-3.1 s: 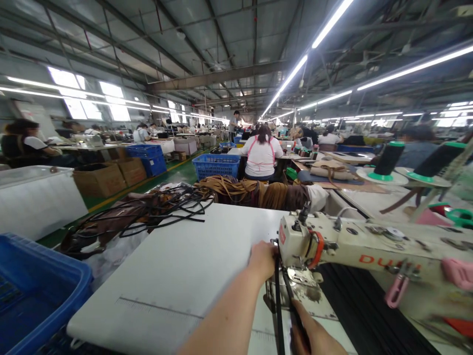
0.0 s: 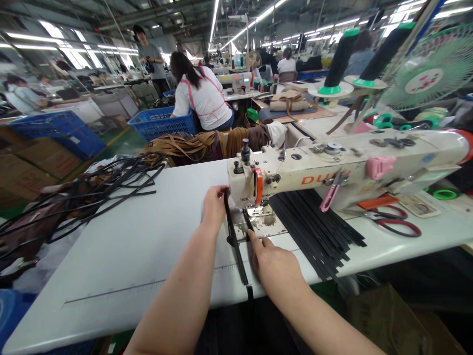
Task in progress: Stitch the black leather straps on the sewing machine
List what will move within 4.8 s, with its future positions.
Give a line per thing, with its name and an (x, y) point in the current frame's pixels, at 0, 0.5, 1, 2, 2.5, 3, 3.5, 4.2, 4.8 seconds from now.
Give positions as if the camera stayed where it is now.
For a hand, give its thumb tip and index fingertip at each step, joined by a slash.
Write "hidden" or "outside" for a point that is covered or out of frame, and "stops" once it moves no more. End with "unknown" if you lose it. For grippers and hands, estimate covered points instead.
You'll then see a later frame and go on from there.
pink thread snips: (330, 193) (330, 193) (330, 193) (309, 219) (264, 219) (260, 217) (262, 214) (265, 206) (266, 205)
black leather strap: (237, 251) (223, 259) (219, 271) (227, 264) stops
left hand: (225, 192)/(230, 190) (217, 204)/(216, 202) (218, 246)/(220, 239) (220, 247)/(221, 235) (218, 248)/(219, 237) (221, 248)/(222, 240) (220, 249)/(222, 240) (218, 251)/(222, 240) (218, 252)/(223, 241)
right hand: (262, 251)/(251, 230) (260, 250)/(251, 229) (258, 247)/(250, 227) (306, 218)/(301, 226) (263, 219)/(259, 220) (260, 216)/(257, 219) (262, 215)/(260, 217) (265, 207)/(262, 211) (267, 205)/(264, 207)

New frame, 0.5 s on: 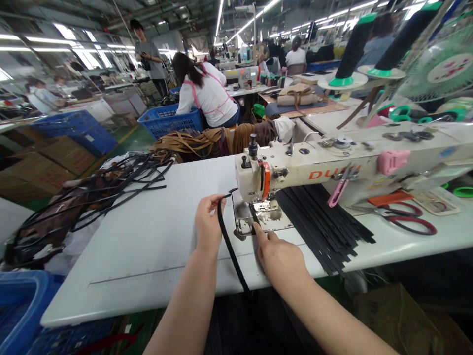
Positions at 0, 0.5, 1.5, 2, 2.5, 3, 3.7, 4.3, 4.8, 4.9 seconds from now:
pink thread snips: (340, 188) (340, 188) (316, 214) (271, 214) (267, 212) (269, 209) (271, 201) stops
black leather strap: (231, 250) (227, 261) (234, 256) stops
left hand: (224, 198)/(223, 196) (226, 237)/(228, 231) (227, 239)/(228, 228) (225, 240)/(226, 230) (228, 240)/(229, 232) (228, 241)/(229, 233) stops
right hand: (266, 244)/(257, 223) (264, 241)/(256, 221) (313, 213)/(308, 221) (269, 214)/(265, 215) (266, 211)/(263, 214) (268, 209)/(266, 212) (271, 202)/(269, 206) stops

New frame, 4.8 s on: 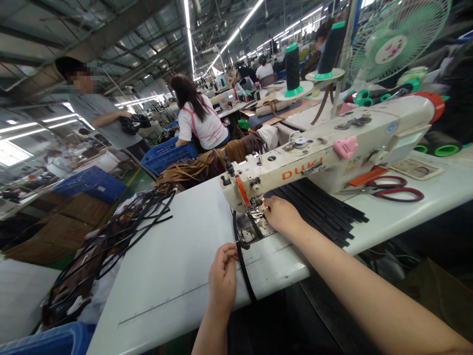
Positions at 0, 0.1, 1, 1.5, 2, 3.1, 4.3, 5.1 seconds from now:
left hand: (232, 256)/(235, 247) (233, 257)/(236, 247) (233, 257)/(236, 247) (233, 256)/(237, 247) (233, 257)/(236, 247) (232, 258)/(236, 246) (226, 258)/(226, 245) (223, 260)/(227, 250)
right hand: (265, 206)/(263, 208) (266, 204)/(266, 208) (265, 205)/(264, 209) (267, 205)/(266, 209) (268, 203)/(268, 207) (269, 205)/(269, 208) (274, 203)/(272, 206) (275, 202)/(275, 206)

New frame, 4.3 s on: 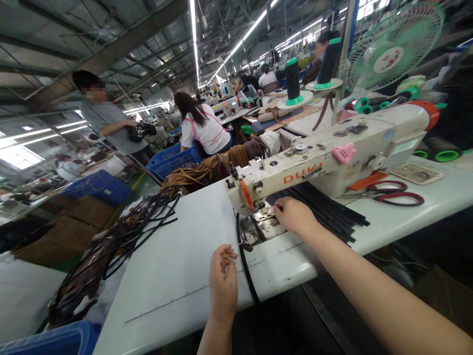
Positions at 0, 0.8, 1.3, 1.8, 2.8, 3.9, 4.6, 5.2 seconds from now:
pink thread snips: (273, 209) (275, 210) (280, 213) (283, 224) (288, 252) (281, 261) (279, 267) (281, 270)
black leather strap: (246, 268) (246, 268) (246, 261) (245, 254) (250, 260) (242, 263) (246, 265) (252, 275)
left hand: (230, 260)/(230, 247) (227, 262)/(231, 252) (245, 255)/(230, 235) (250, 256)/(242, 241) (254, 273)/(246, 248) (242, 278)/(242, 260) (253, 277)/(248, 264) (256, 280)/(252, 263)

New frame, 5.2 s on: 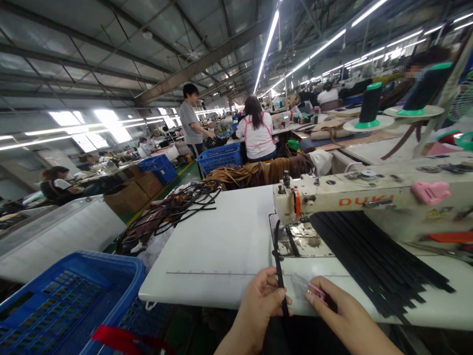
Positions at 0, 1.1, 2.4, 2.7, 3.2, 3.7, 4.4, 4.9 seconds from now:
pink thread snips: (314, 290) (298, 290) (295, 296) (294, 290) (299, 282) (365, 234) (372, 216) (372, 216)
black leather strap: (281, 282) (281, 282) (272, 281) (276, 283) (278, 283) (275, 282) (297, 278) (297, 280)
left hand: (287, 286)/(282, 271) (285, 284)/(276, 281) (275, 287)/(273, 281) (282, 289)/(279, 282) (284, 288)/(282, 283) (275, 280)/(277, 277) (308, 312)/(303, 269) (240, 242)/(233, 227)
right hand: (303, 287)/(313, 300) (299, 293)/(301, 299) (293, 296)/(302, 311) (292, 291)/(301, 306) (297, 282)/(302, 296) (368, 243)/(359, 243) (375, 188)/(376, 172) (343, 247)/(339, 247)

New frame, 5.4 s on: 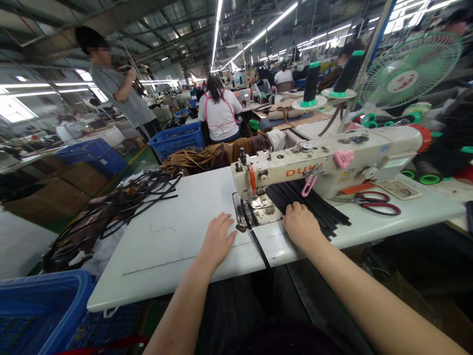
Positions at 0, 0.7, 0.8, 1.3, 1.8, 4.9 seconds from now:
black leather strap: (258, 246) (240, 245) (244, 245) (250, 243) (248, 244) hidden
black leather strap: hidden (289, 237) (288, 235) (283, 232) (284, 237) (269, 249)
left hand: (230, 230)/(232, 221) (239, 206)/(242, 211) (238, 207)/(240, 205) (254, 229)/(255, 216) (251, 224)/(253, 214) unknown
right hand: (288, 214)/(290, 213) (286, 222)/(281, 219) (284, 226)/(278, 219) (275, 223)/(273, 222) (275, 221)/(274, 223) (261, 232)/(257, 224)

